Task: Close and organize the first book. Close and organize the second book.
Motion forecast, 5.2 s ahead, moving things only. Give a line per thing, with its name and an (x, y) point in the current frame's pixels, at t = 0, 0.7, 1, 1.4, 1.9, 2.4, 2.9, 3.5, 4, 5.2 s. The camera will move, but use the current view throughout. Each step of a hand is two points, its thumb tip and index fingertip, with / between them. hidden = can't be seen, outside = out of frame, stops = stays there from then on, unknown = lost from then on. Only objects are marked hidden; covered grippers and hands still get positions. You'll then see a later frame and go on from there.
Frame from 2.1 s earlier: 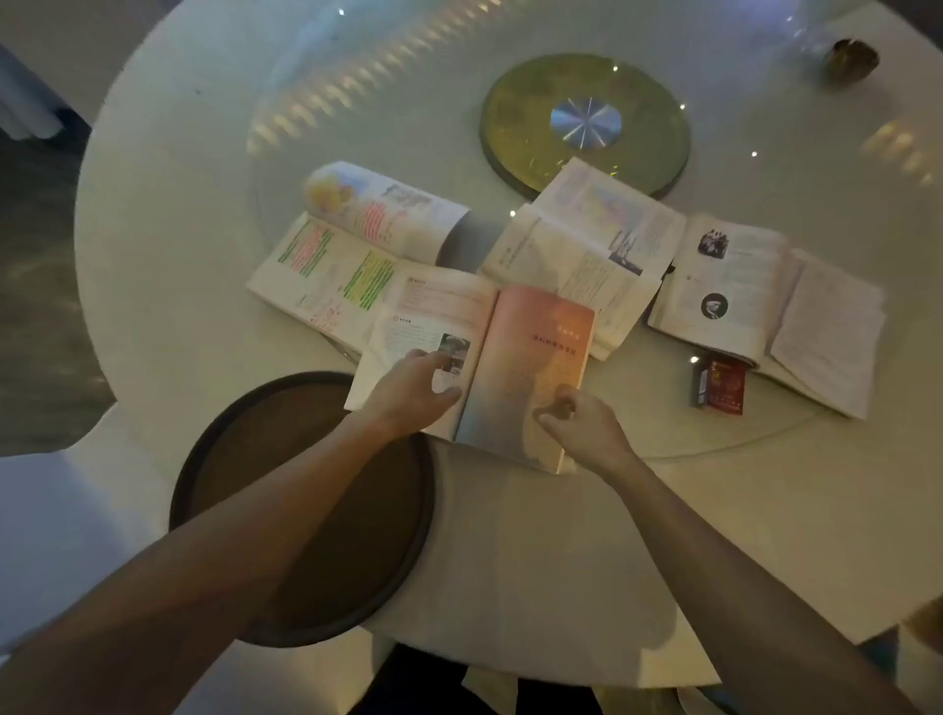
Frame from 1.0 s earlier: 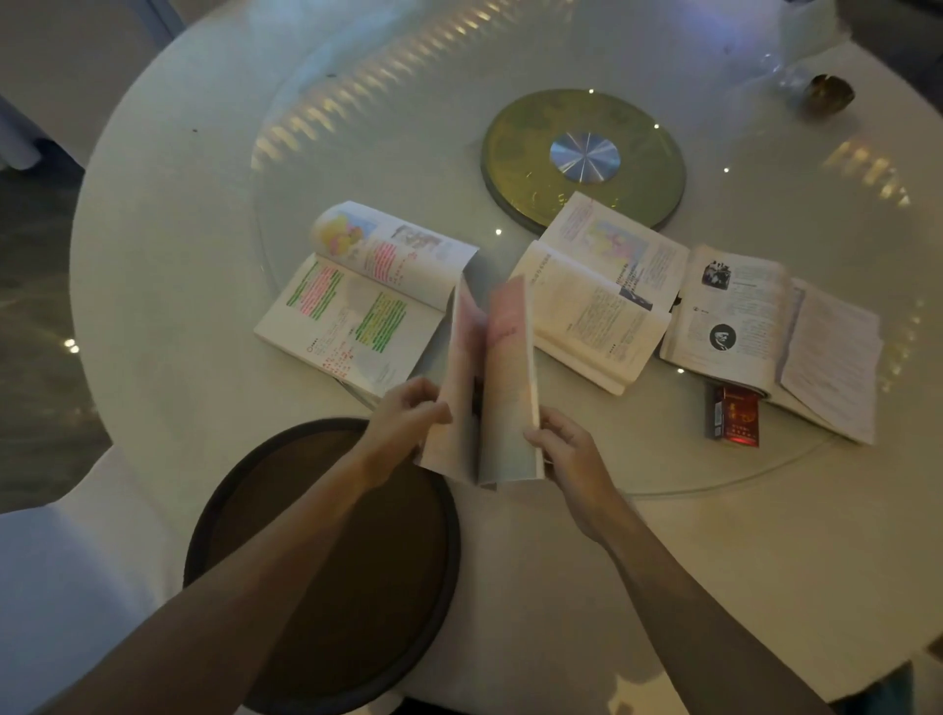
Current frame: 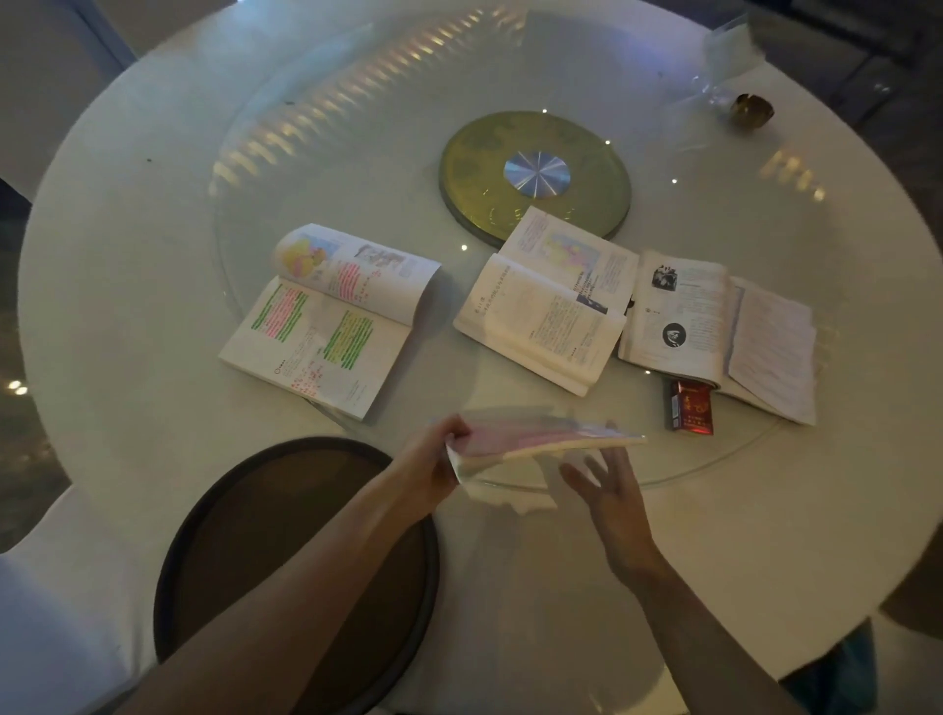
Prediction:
tan world history book: (538, 442) (540, 447) (537, 457) (521, 459) (553, 443) (532, 461) (532, 461) (532, 461) (532, 461) hidden
history textbook with horse chariot cover: (336, 310) (336, 310) (336, 310) (336, 310) (336, 310) (336, 310) (339, 316) (319, 350) (327, 320) (539, 452)
left hand: (474, 438)/(480, 441) (453, 407)/(494, 449) (493, 491)/(508, 504) (565, 524)/(571, 521) (528, 433)/(513, 421) (427, 390)/(404, 385) (309, 374)/(302, 381) (264, 358)/(290, 369) (329, 306)/(323, 312) (504, 456)/(490, 434)
right hand: (565, 467)/(585, 427) (583, 412)/(573, 401) (543, 399)/(516, 396) (511, 405)/(482, 405) (591, 418)/(609, 401) (527, 375)/(538, 351) (403, 298)/(402, 299) (398, 380)/(379, 361) (388, 362)/(372, 317) (596, 504)/(600, 495)

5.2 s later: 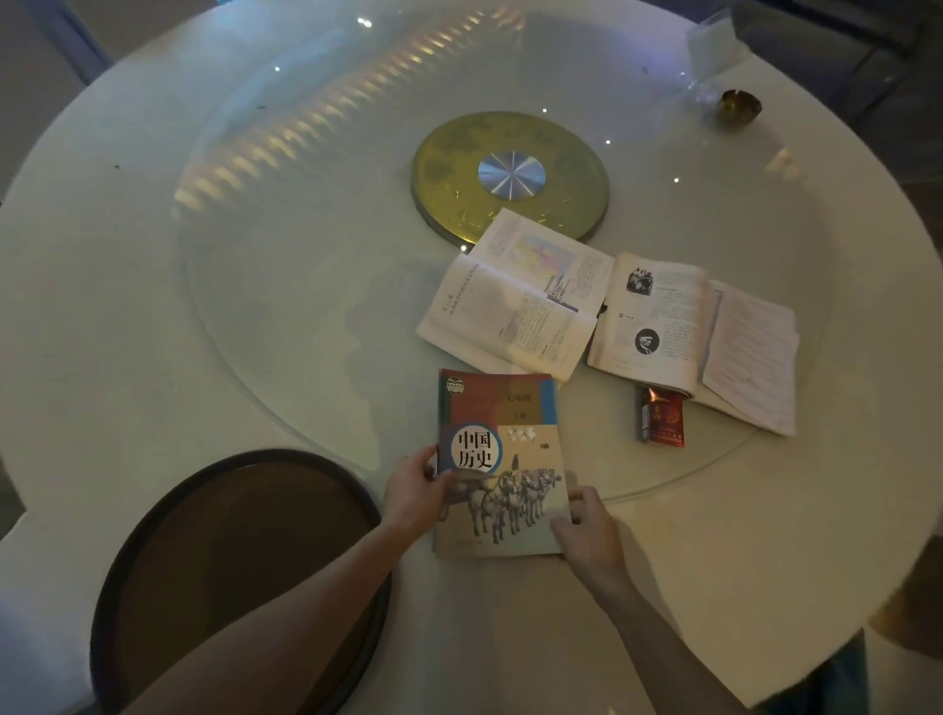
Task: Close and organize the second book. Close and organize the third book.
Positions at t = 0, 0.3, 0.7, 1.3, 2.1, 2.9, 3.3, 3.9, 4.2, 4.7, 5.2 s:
history textbook with golden cover: (519, 298) (519, 298) (519, 298) (526, 287) (510, 300) (507, 298) (517, 285) (519, 338) (514, 417) (506, 464) (498, 436)
left hand: (459, 470)/(447, 447) (459, 465)/(454, 444) (453, 342)/(429, 327) (455, 279)/(445, 296) (428, 262)/(437, 284) (479, 312)/(479, 316) (488, 287)/(478, 283) (472, 329)/(472, 317) (467, 416)/(464, 399) (454, 466)/(447, 462) (444, 432)/(447, 429)
right hand: (555, 520)/(560, 510) (551, 508)/(563, 501) (575, 377)/(564, 380) (585, 329)/(580, 331) (592, 333)/(577, 327) (566, 294)/(569, 285) (570, 308)/(569, 314) (564, 347)/(555, 344) (557, 428)/(555, 421) (561, 483)/(554, 485) (560, 456)/(548, 468)

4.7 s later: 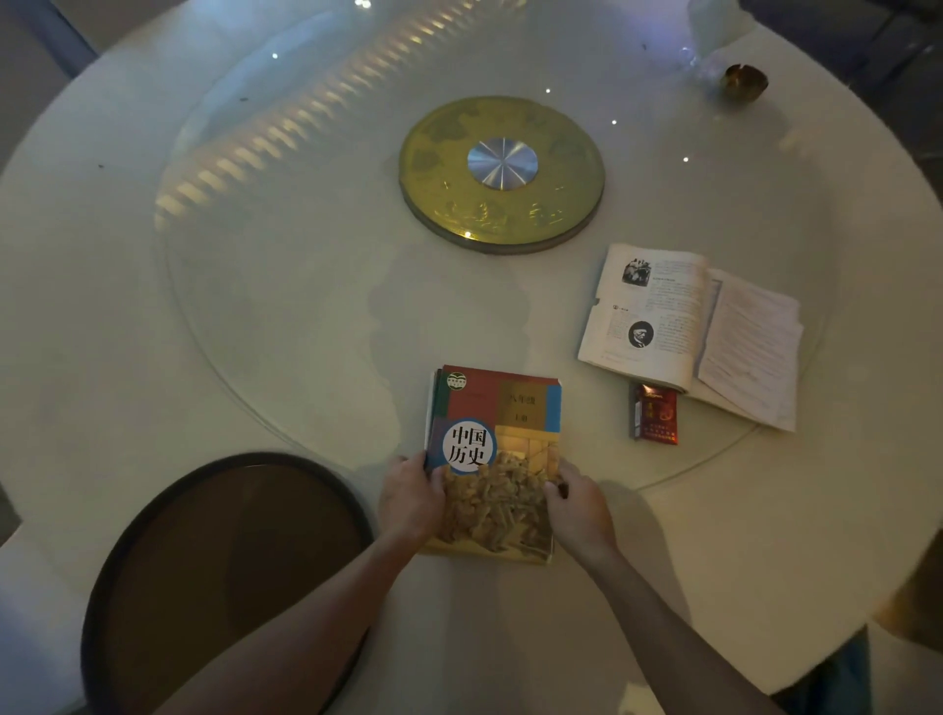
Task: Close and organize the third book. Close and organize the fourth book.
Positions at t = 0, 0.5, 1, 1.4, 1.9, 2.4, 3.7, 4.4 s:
history textbook with golden cover: (494, 464) (486, 436) (483, 413) stops
history textbook with blue warship cover: (693, 333) (693, 333) (693, 333) (693, 333) (693, 333) (697, 336) (759, 340) (592, 326)
left hand: (439, 468)/(434, 463) (429, 434)/(433, 430) (475, 397)/(456, 379) (614, 353)/(592, 342) (619, 334)/(582, 329) (635, 335)/(607, 348) (741, 347)/(721, 338) (530, 340)/(535, 337)
right hand: (549, 484)/(543, 485) (549, 455)/(537, 468) (574, 437)/(564, 436) (723, 416)/(725, 416) (799, 390)/(796, 410) (787, 394)/(785, 401) (792, 358)/(782, 345) (643, 333)/(631, 350)

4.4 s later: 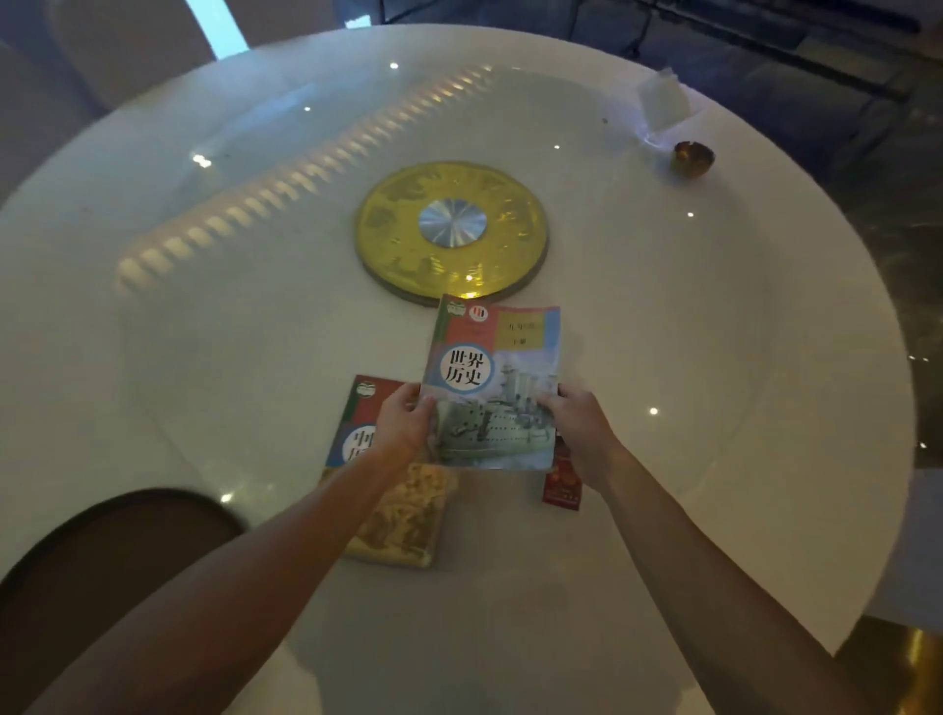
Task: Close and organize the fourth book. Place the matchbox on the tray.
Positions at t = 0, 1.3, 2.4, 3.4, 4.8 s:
history textbook with blue warship cover: (494, 386) (390, 468) (399, 460) (408, 439) (408, 439)
small red matchbox: (561, 481) (561, 481) (561, 481) (561, 481) (243, 514)
left hand: (427, 397)/(435, 394) (333, 478)/(341, 482) (349, 473)/(356, 470) (395, 447)/(386, 420) (208, 544)/(205, 536)
right hand: (533, 398)/(525, 413) (437, 506)/(430, 530) (445, 476)/(447, 505) (510, 452)/(504, 455) (253, 505)/(264, 495)

